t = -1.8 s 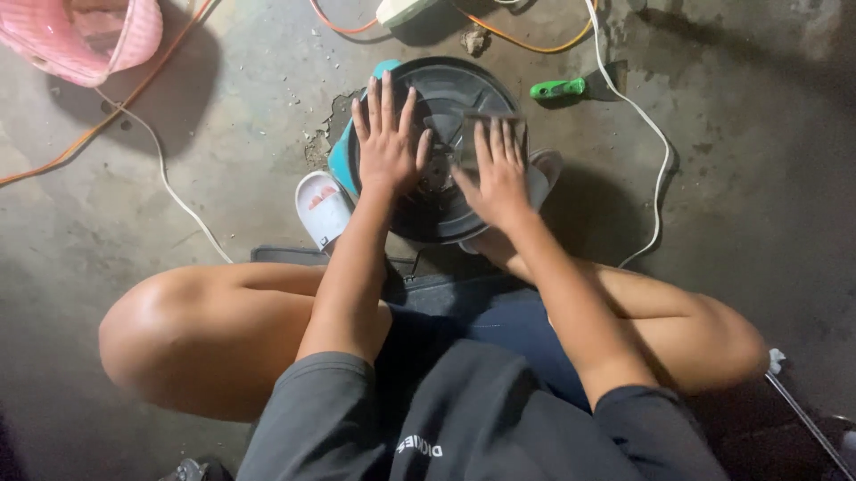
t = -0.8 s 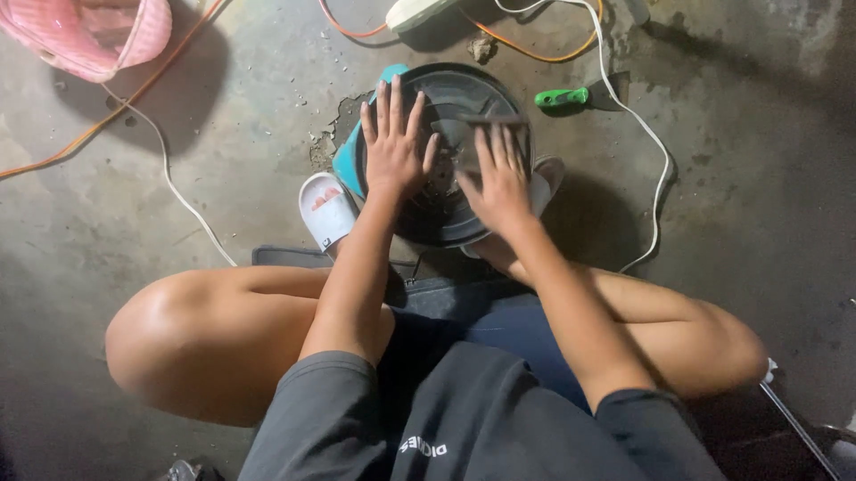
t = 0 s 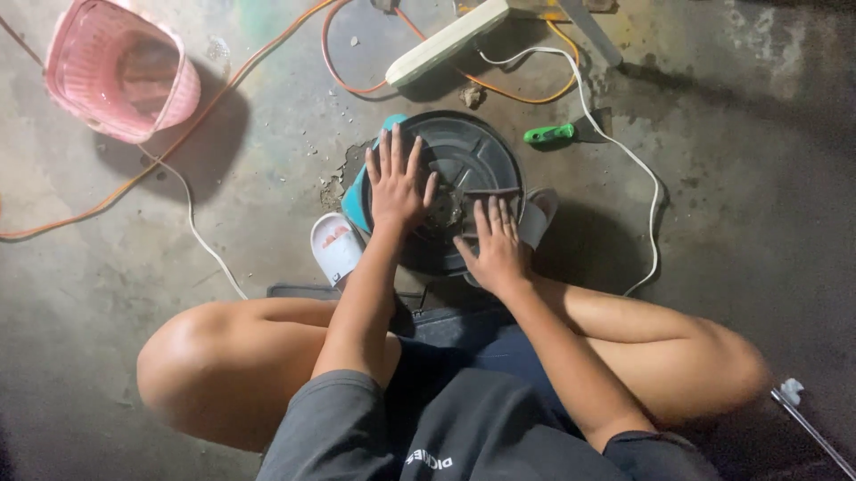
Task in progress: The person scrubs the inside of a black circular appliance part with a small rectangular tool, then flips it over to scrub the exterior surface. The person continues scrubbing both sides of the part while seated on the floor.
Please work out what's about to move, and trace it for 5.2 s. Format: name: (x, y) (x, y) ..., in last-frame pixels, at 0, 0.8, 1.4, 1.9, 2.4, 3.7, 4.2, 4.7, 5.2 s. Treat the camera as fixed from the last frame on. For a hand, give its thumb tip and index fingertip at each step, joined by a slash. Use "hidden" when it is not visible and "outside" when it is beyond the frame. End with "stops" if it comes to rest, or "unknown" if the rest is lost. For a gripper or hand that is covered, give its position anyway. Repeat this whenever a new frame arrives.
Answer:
black circular appliance part: (441, 192) (442, 189) (448, 185) (439, 195) (438, 197) (442, 201) (443, 205) (449, 141) (444, 153)
dark rectangular sanding pad: (490, 208) (481, 194) (459, 175) (439, 165) (438, 168) (448, 167) (466, 198) (496, 178) (480, 146)
left hand: (436, 176)/(418, 139) (440, 172)/(419, 132) (443, 202)/(451, 178) (443, 205)/(431, 156) (444, 208)/(432, 159) (450, 207)/(438, 157) (439, 216)/(435, 198) (430, 184)/(408, 126) (429, 206)/(407, 136)
right hand: (455, 241)/(477, 201) (451, 215)/(467, 182) (490, 54)/(487, 49) unknown

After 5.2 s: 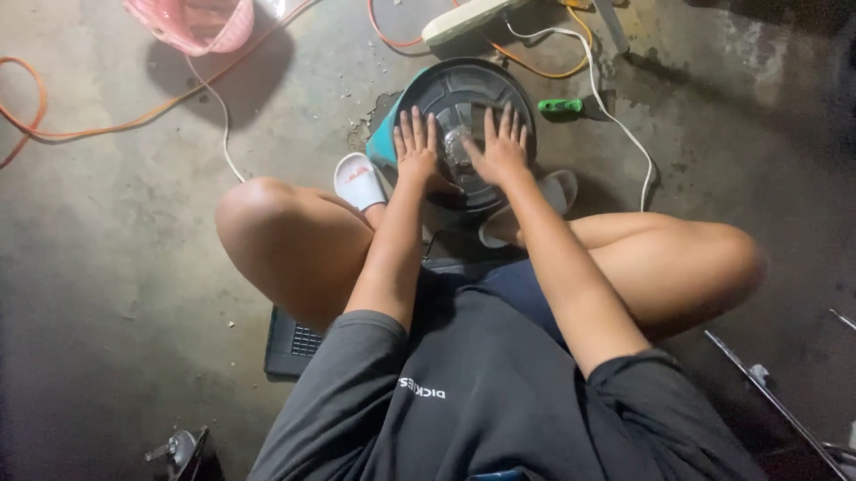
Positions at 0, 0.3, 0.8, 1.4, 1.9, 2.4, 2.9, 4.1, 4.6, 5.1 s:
black circular appliance part: (463, 136) (465, 140) (466, 150) (465, 154) (462, 155) (461, 155) (457, 158) (464, 135) stops
dark rectangular sanding pad: (498, 127) (500, 119) (482, 107) (499, 122) (508, 131) (452, 109) (451, 105) (505, 154) (510, 152) (503, 154)
left hand: (443, 188)/(430, 116) (446, 191)/(427, 117) (448, 197)/(428, 131) (446, 198)/(424, 131) (441, 207)/(423, 133) (437, 194)/(424, 132) (430, 180)/(423, 140) (453, 172)/(428, 110) (457, 177)/(439, 100) (447, 173)/(435, 100)
right hand: (464, 142)/(491, 111) (465, 131)/(493, 106) (441, 120)/(467, 91) (447, 127)/(489, 99) (460, 138)/(492, 110) (405, 133)/(434, 96) (416, 148)/(430, 107) (468, 170)/(487, 139) (472, 169)/(492, 138) (467, 176)/(489, 142)

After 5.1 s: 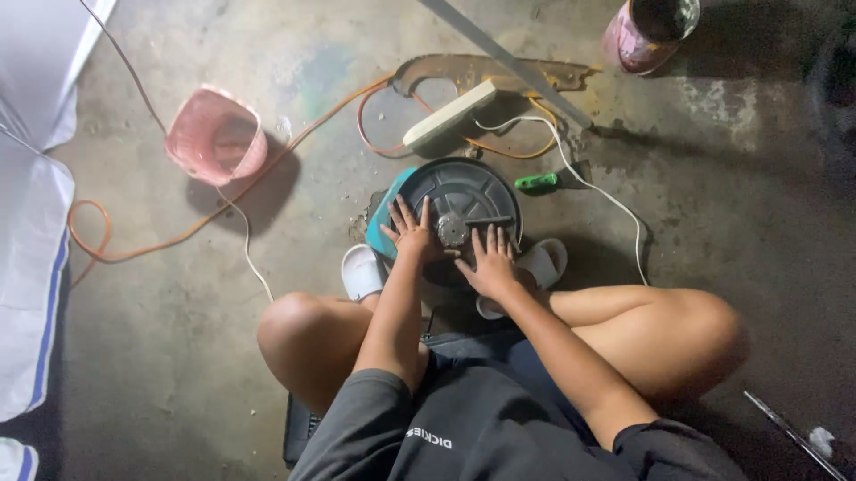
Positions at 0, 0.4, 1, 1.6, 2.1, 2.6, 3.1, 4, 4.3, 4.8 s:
black circular appliance part: (456, 222) (453, 224) (450, 222) (450, 221) (451, 220) (470, 215) (522, 150) (505, 151) (490, 150) (497, 159)
dark rectangular sanding pad: (488, 235) (487, 243) (485, 215) (492, 223) (491, 223) (505, 234) (527, 197) (553, 186) (558, 168) (553, 180)
left hand: (443, 258)/(425, 198) (442, 260)/(422, 199) (431, 247)/(422, 198) (428, 232)/(419, 198) (407, 213)/(390, 199) (437, 179)/(435, 185) (509, 172)/(499, 171) (496, 177)/(494, 172) (453, 161)/(456, 160) (474, 160)/(467, 167)
right hand: (456, 258)/(475, 227) (455, 263)/(473, 235) (459, 232)/(472, 210) (460, 244)/(482, 213) (463, 246)/(481, 216) (500, 220)/(498, 216) (515, 197)/(521, 195) (571, 180)/(558, 177) (569, 169)/(557, 171) (573, 185)/(562, 186)

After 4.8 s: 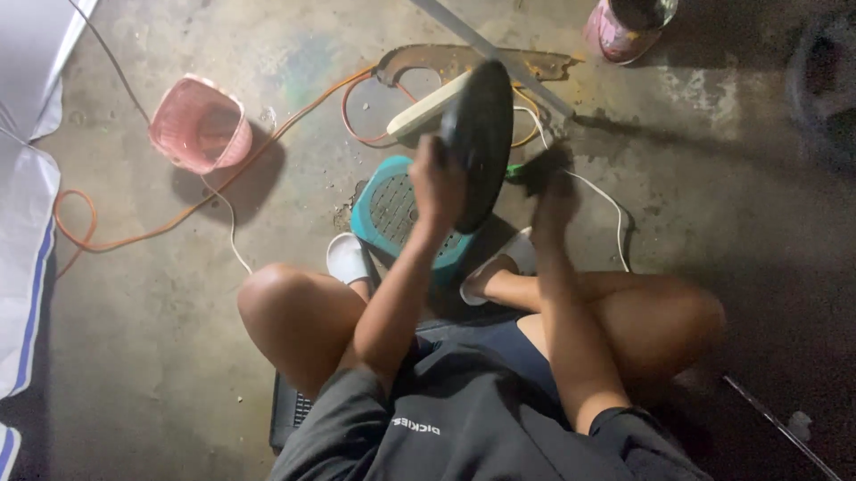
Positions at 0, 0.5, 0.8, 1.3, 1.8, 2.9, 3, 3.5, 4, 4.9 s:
black circular appliance part: (476, 146) (490, 138) (442, 127) (426, 115) (440, 123) (436, 192) (435, 195) (437, 198) stops
dark rectangular sanding pad: (542, 168) (521, 166) (563, 163) (574, 161) (572, 164) (435, 214) (432, 217) (437, 223) (449, 217) (457, 212)
left hand: (453, 148)/(447, 155) (468, 162)/(465, 163) (445, 148)/(445, 151) (427, 143)/(426, 145) (442, 142)/(436, 147) (377, 189)/(382, 192) (376, 191)/(381, 195) (385, 210)/(375, 208) (452, 234)/(444, 217) (456, 199)/(450, 200)
right hand: (561, 173)/(551, 174) (537, 165)/(521, 171) (563, 168)/(558, 173) (576, 164)/(569, 166) (572, 160)/(566, 164) (442, 233)/(435, 220) (440, 236)/(428, 220) (443, 234)/(428, 224) (456, 218)/(457, 201) (457, 213)/(470, 200)

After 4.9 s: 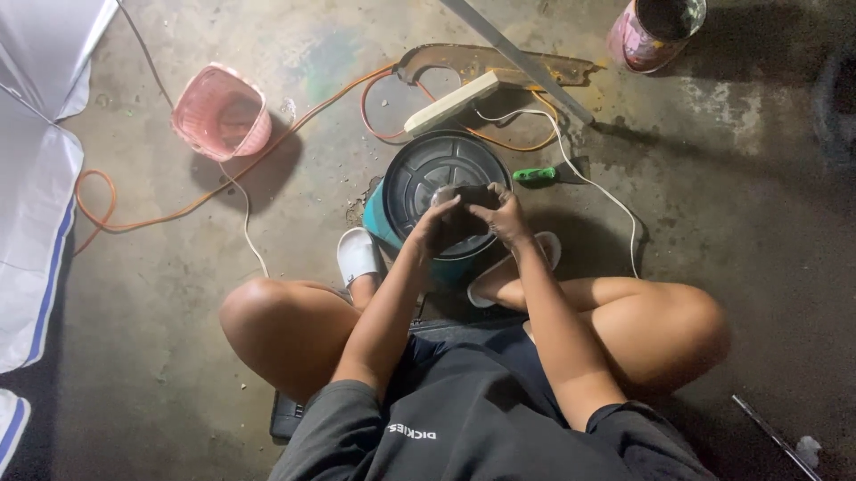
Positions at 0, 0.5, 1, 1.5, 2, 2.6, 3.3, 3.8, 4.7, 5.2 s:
black circular appliance part: (447, 195) (447, 195) (447, 195) (452, 199) (450, 197) (500, 124) (467, 121) (475, 133) (507, 130) (505, 123)
dark rectangular sanding pad: (467, 207) (465, 214) (457, 206) (411, 191) (393, 170) (501, 186) (483, 152) (466, 164) (421, 156) (430, 165)
left hand: (467, 193)/(461, 194) (467, 198)/(472, 203) (457, 195)/(456, 201) (400, 183)/(402, 187) (392, 171)/(399, 168) (486, 203)/(491, 165) (485, 184)/(481, 153) (468, 177)/(469, 148) (421, 165)/(428, 147) (409, 153)/(425, 152)
right hand: (466, 208)/(480, 196) (463, 219)/(471, 204) (477, 205)/(499, 198) (496, 201)/(521, 203) (480, 188)/(498, 197) (518, 172)/(528, 180) (486, 177)/(486, 195) (506, 181)/(517, 174) (557, 174)/(548, 183) (540, 174)/(541, 171)

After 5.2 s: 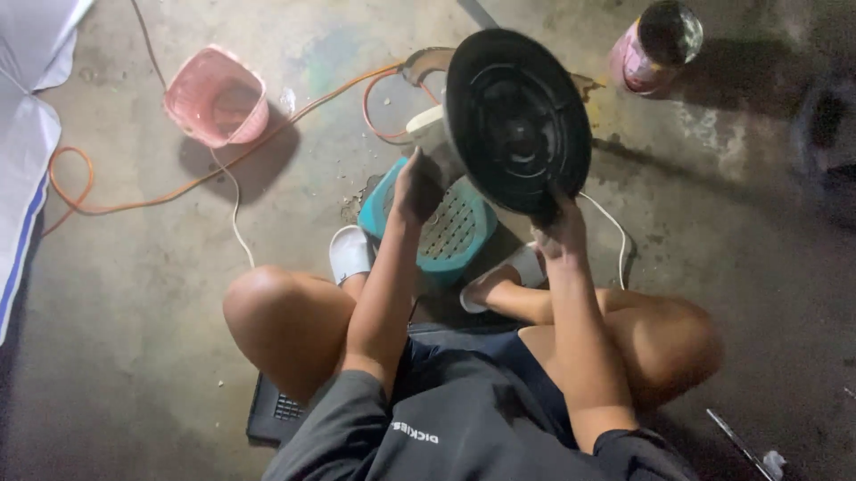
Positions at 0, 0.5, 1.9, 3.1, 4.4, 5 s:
black circular appliance part: (519, 122) (531, 116) (490, 145) (447, 196) stops
dark rectangular sanding pad: (436, 158) (412, 139) (420, 126) (407, 212) (416, 209) (406, 213)
left hand: (416, 143)/(432, 144) (389, 151)/(409, 138) (398, 120)/(412, 120) (421, 215)/(413, 204) (456, 231)/(423, 196) (453, 233)/(416, 199)
right hand: (547, 175)/(545, 171) (551, 175)/(576, 160) (534, 178)/(542, 169) (498, 195)/(517, 193) (493, 199)/(513, 190) (489, 199)/(511, 189)

